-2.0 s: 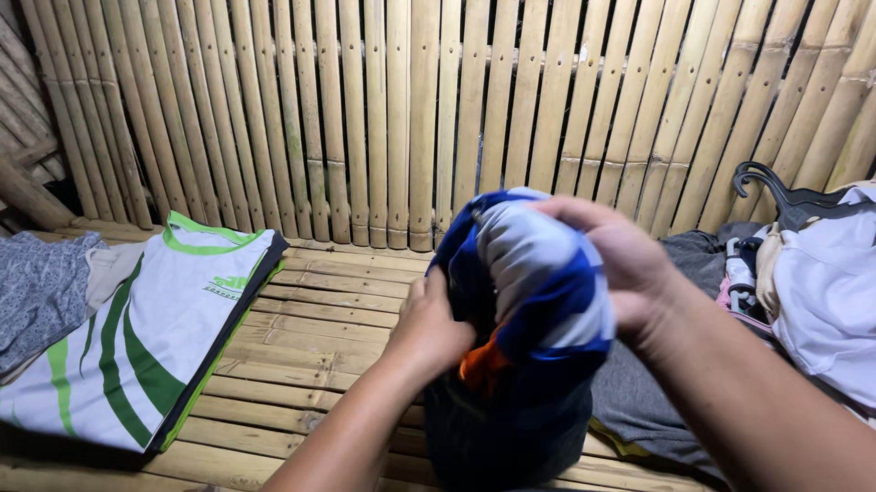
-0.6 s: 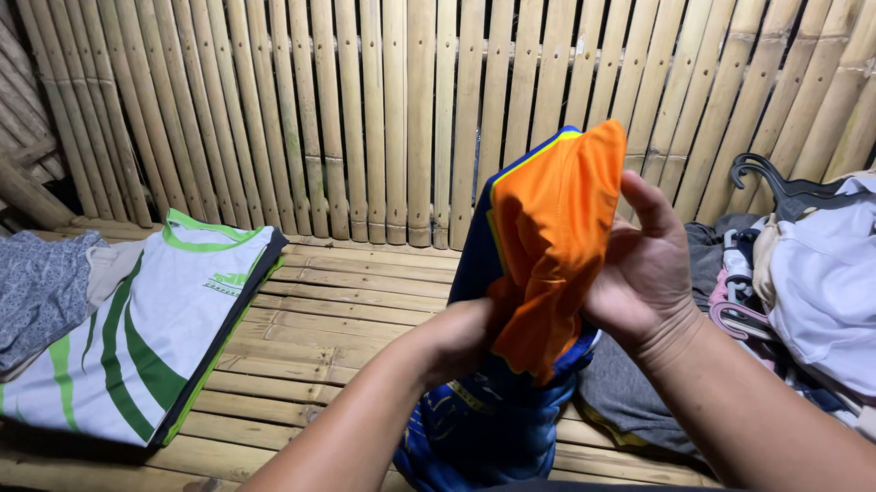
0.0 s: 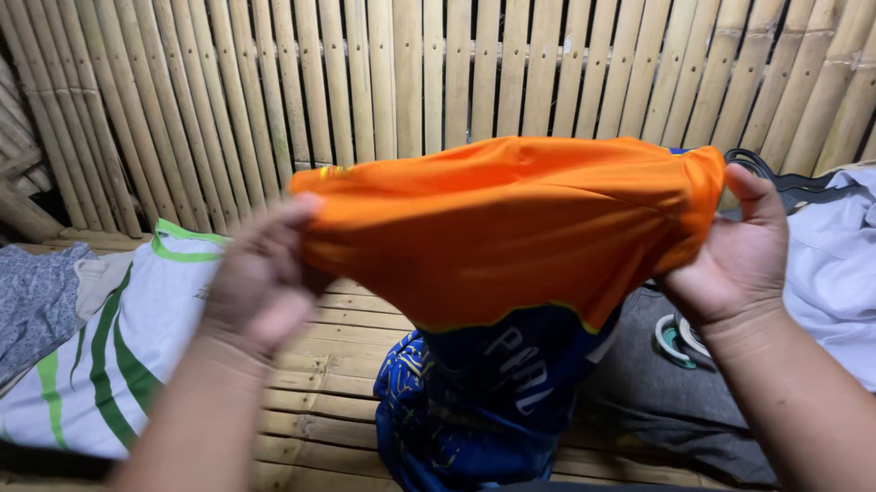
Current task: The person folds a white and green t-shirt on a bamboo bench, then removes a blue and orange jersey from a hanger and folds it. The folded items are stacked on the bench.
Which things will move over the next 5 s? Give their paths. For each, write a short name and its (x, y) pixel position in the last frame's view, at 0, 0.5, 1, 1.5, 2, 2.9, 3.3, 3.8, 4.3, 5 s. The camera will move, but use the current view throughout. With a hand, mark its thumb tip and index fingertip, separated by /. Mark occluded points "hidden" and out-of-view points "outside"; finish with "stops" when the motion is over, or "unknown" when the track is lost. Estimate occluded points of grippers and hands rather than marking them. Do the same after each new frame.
blue and orange jersey: (493, 301) (421, 375) (442, 388) (455, 372) (415, 362) (438, 373) (437, 334) (444, 397) (376, 380) (403, 385)
left hand: (299, 213)/(327, 197) (234, 275)/(222, 271) (482, 317)/(476, 330) (424, 260)/(440, 262) (379, 245)/(363, 257) (364, 208)/(383, 217) (301, 228)/(332, 228) (422, 308)/(441, 307) (135, 302)/(167, 282) (245, 389)/(245, 397)
right hand: (724, 166)/(654, 144) (565, 263)/(531, 264) (517, 354)/(528, 327) (567, 276)/(549, 282) (532, 263)/(524, 259) (483, 345)/(467, 357) (635, 165)/(606, 175) (498, 311)/(476, 291) (498, 400)/(512, 402) (542, 369)/(503, 375)

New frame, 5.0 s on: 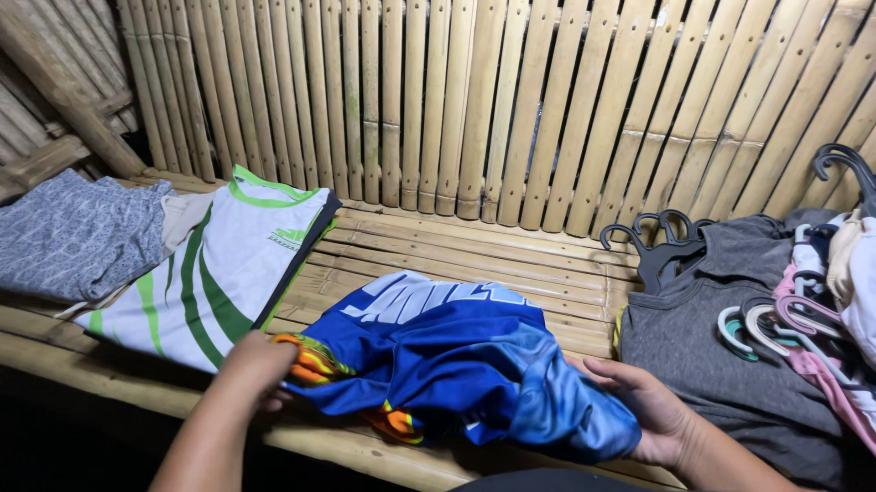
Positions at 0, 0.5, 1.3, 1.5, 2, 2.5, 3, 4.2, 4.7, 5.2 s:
blue and orange jersey: (445, 362) (488, 187) (483, 337) (503, 332) (480, 351) (470, 341) (479, 330) (483, 327) (430, 337) (470, 350)
left hand: (293, 350)/(290, 358) (187, 70)/(227, 65) (352, 326)/(341, 320) (382, 323)/(375, 322) (328, 281)/(301, 268) (375, 281)/(385, 273) (380, 248)/(374, 242) (360, 320)/(389, 293) (213, 308)/(212, 305) (379, 272)/(379, 270)
right hand: (590, 360)/(547, 363) (842, 77)/(826, 70) (622, 364)/(621, 372) (696, 297)/(662, 293) (602, 343)/(609, 346) (487, 319)/(492, 318) (376, 343)/(382, 323) (419, 311)/(422, 307) (461, 321)/(461, 319) (571, 305)/(598, 296)

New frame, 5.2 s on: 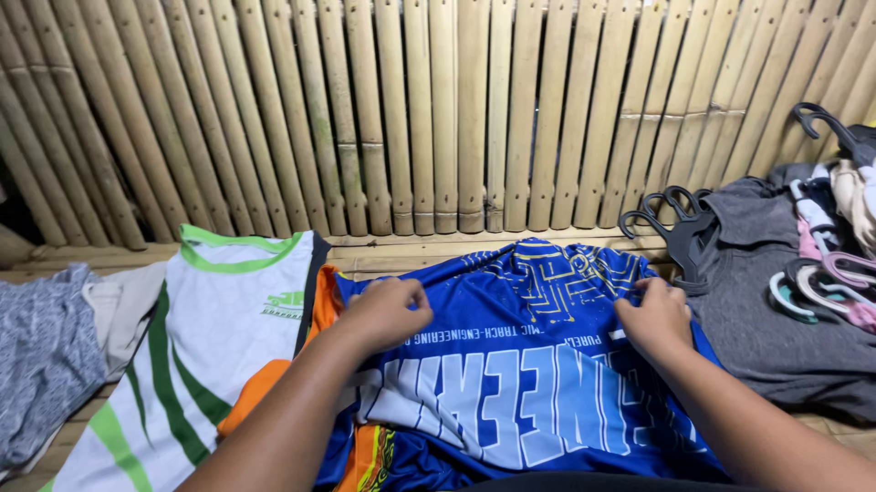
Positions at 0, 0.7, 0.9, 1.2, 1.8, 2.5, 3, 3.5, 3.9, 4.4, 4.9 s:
blue and orange jersey: (520, 369) (505, 369) (505, 370) (537, 373) (554, 384) (540, 386) (540, 384) (550, 403) (536, 371) (517, 268) (536, 262)
left hand: (426, 316)/(420, 311) (345, 266)/(344, 261) (352, 296)/(339, 284) (396, 396)/(393, 384) (375, 347)/(369, 349) (267, 321)/(260, 323) (265, 317)/(268, 316) (251, 355)/(271, 369) (162, 288)/(197, 284) (180, 123)/(211, 130) (187, 346)/(204, 355)
right hand: (622, 299)/(645, 284) (633, 298)/(644, 283) (637, 280)/(643, 281) (757, 283)/(752, 289) (759, 279)/(749, 280) (798, 243)/(786, 248) (802, 238)/(789, 234) (832, 365)/(841, 367) (850, 304)/(850, 316) (857, 74)/(824, 87) (828, 299)/(833, 310)

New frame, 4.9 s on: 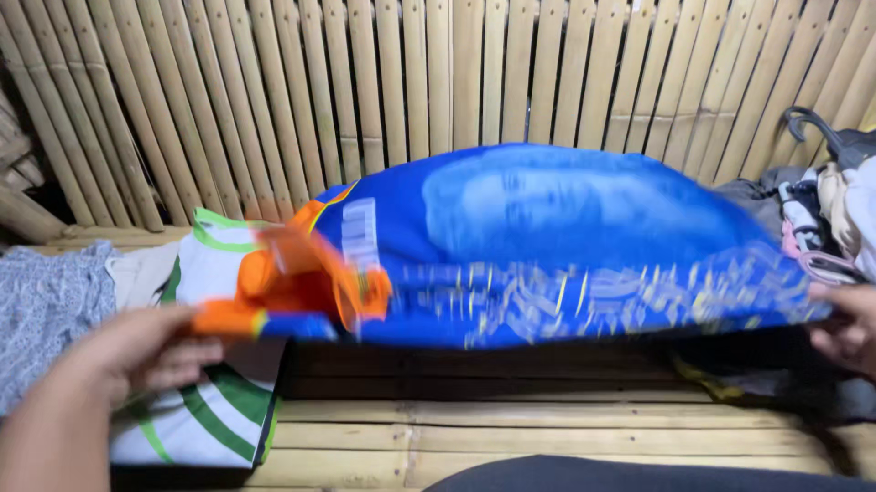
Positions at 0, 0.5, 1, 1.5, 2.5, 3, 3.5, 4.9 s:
blue and orange jersey: (513, 253) (507, 313) (464, 319) (465, 332) (485, 320) (498, 310) (535, 335) (535, 335)
left hand: (186, 310)/(201, 321) (239, 374)/(228, 390) (228, 398)/(220, 389) (213, 411)/(201, 412) (403, 313)/(417, 299) (400, 318)/(388, 304) (314, 381)/(311, 404) (299, 392)/(289, 390)
right hand: (786, 296)/(792, 307) (625, 324)/(633, 306) (406, 387)/(386, 379) (436, 271)/(431, 266) (701, 305)/(697, 294) (701, 293)/(712, 295) (728, 329)/(724, 348) (678, 368)/(711, 395)

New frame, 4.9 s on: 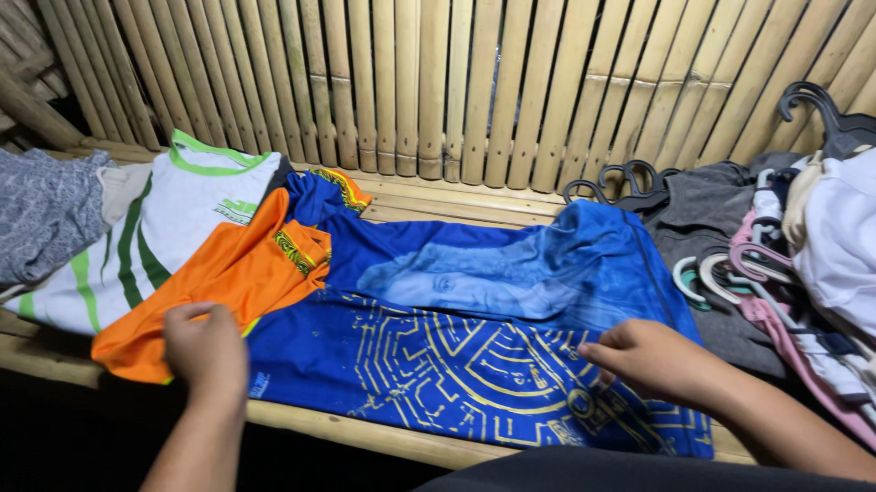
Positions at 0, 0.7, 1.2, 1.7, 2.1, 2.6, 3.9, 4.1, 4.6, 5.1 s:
blue and orange jersey: (431, 321) (375, 290) (323, 271) (403, 295) (396, 288) (384, 325) (431, 339) (417, 332) (386, 338) (395, 340)
left hand: (218, 316)/(210, 314) (288, 261)/(292, 239) (263, 302)/(276, 306) (314, 183)/(306, 168) (290, 188)/(294, 185) (239, 247)/(219, 264) (205, 223)/(213, 228) (199, 217)/(202, 220) (325, 343)/(301, 314) (299, 332)/(285, 328)
right hand: (582, 351)/(612, 383) (360, 313)/(375, 332) (375, 269)/(377, 281) (441, 230)/(441, 202) (455, 247)/(465, 237) (457, 316)/(465, 290) (598, 234)/(599, 222) (667, 280)/(683, 290) (642, 334)/(685, 327) (689, 344)/(702, 362)

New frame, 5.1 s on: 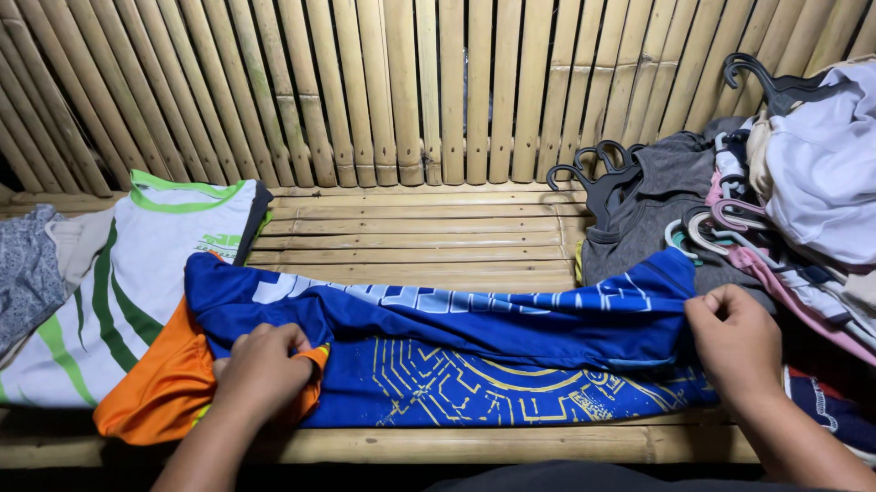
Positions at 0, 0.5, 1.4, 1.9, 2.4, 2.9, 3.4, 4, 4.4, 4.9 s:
blue and orange jersey: (418, 348) (409, 348) (422, 351) (424, 355) (524, 326) (508, 336) (447, 355) (416, 353) (426, 358) (326, 335)
left hand: (318, 358)/(303, 356) (501, 355)/(495, 334) (576, 351)/(572, 342) (570, 342)/(564, 336) (446, 336)/(438, 325) (303, 293)/(276, 306) (384, 273)/(440, 288) (305, 340)/(317, 316) (293, 359)/(291, 354) (258, 259)/(345, 264)
right hand: (689, 305)/(702, 319) (649, 267)/(651, 273) (708, 350)/(708, 350) (666, 319)/(640, 339) (783, 195)/(758, 196) (697, 221)/(692, 233) (504, 296)/(471, 276) (536, 308)/(528, 313) (511, 308)/(511, 321) (351, 405)/(307, 362)

